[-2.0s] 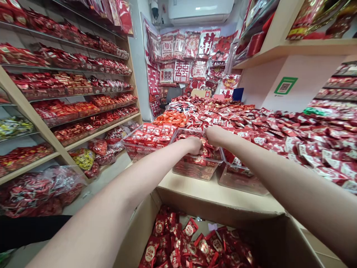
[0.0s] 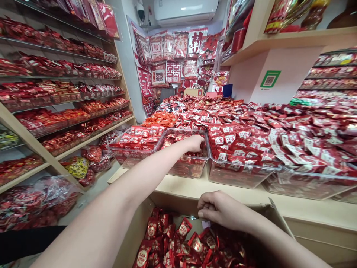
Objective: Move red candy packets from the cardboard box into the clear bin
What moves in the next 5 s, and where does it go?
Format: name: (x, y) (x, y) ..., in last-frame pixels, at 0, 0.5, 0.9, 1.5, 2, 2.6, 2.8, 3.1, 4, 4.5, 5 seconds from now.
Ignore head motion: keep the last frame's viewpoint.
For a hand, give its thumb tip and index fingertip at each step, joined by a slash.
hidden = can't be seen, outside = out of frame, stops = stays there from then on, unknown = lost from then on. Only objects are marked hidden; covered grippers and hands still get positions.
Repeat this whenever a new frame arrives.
left hand: (200, 153)/(204, 149) (202, 150)/(205, 146) (201, 157)/(205, 156) (199, 157)/(204, 157) (199, 155)/(204, 155) (192, 153)/(193, 149) (183, 156)/(183, 154) (193, 150)/(194, 146) (202, 144)/(203, 144) (182, 258)/(178, 257) (182, 248)/(187, 240)

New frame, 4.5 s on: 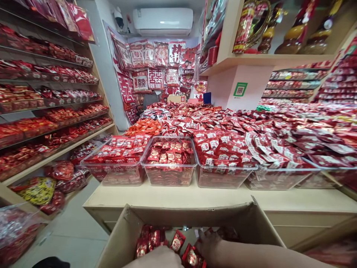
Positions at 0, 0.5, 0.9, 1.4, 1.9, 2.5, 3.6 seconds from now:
red candy packet: hidden hidden (182, 219) (180, 212) (178, 211) (186, 208) hidden
left hand: outside outside/(183, 260) (181, 218)/(182, 207) (179, 212)/(180, 207) (179, 212)/(174, 214) (171, 206)/(176, 220) (169, 177)/(175, 178)

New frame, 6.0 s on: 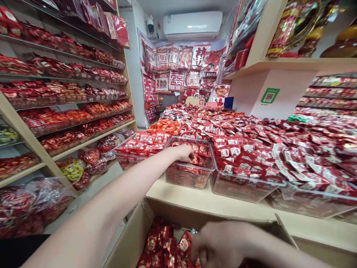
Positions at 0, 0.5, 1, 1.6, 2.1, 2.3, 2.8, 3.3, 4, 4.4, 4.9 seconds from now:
red candy packet: hidden hidden hidden (198, 207) (193, 202) (194, 205) (191, 211) (194, 188) hidden hidden hidden
left hand: (191, 163)/(191, 162) outside (197, 249)/(204, 228) (202, 219)/(202, 198) (194, 208)/(188, 186) (193, 206)/(191, 196) (190, 204)/(192, 204) (175, 185)/(185, 193) (184, 196)/(189, 206) (193, 249)/(197, 250) outside
right hand: outside outside/(188, 266) (192, 253)/(194, 254) (199, 211)/(202, 206) (203, 202)/(200, 195) (197, 207)/(200, 210) (197, 205)/(196, 211) (202, 193)/(194, 185) (178, 160)/(182, 160) (181, 177)/(184, 182) outside

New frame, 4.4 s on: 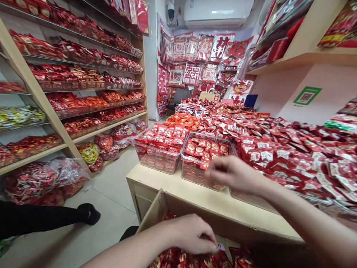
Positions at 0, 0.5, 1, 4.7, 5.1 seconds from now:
left hand: (216, 251)/(219, 252) outside/(196, 265) outside (219, 221)/(215, 199) (217, 223)/(216, 200)
right hand: (209, 175)/(209, 180) outside outside unknown

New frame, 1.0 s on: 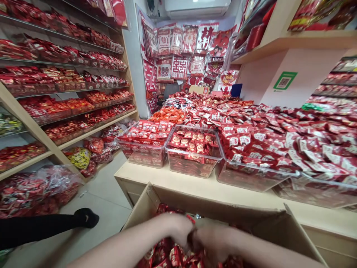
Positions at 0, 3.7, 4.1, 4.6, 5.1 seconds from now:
red candy packet: hidden (202, 199) (201, 200) (201, 201) (199, 177)
left hand: (191, 261)/(190, 248) (200, 204)/(198, 185) (199, 206)/(199, 186) (199, 205)/(199, 186) (200, 181)/(195, 164)

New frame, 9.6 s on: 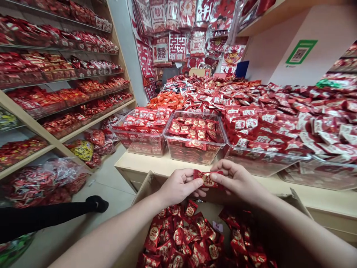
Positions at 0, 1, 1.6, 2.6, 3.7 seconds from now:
red candy packet: (208, 179) (177, 135) hidden hidden hidden
left hand: (206, 181)/(207, 183) (195, 175)/(198, 175) (195, 176)/(198, 176) (191, 240)/(193, 225) (196, 171)/(194, 159)
right hand: (212, 174)/(215, 175) (178, 139)/(179, 137) (183, 132)/(184, 134) unknown

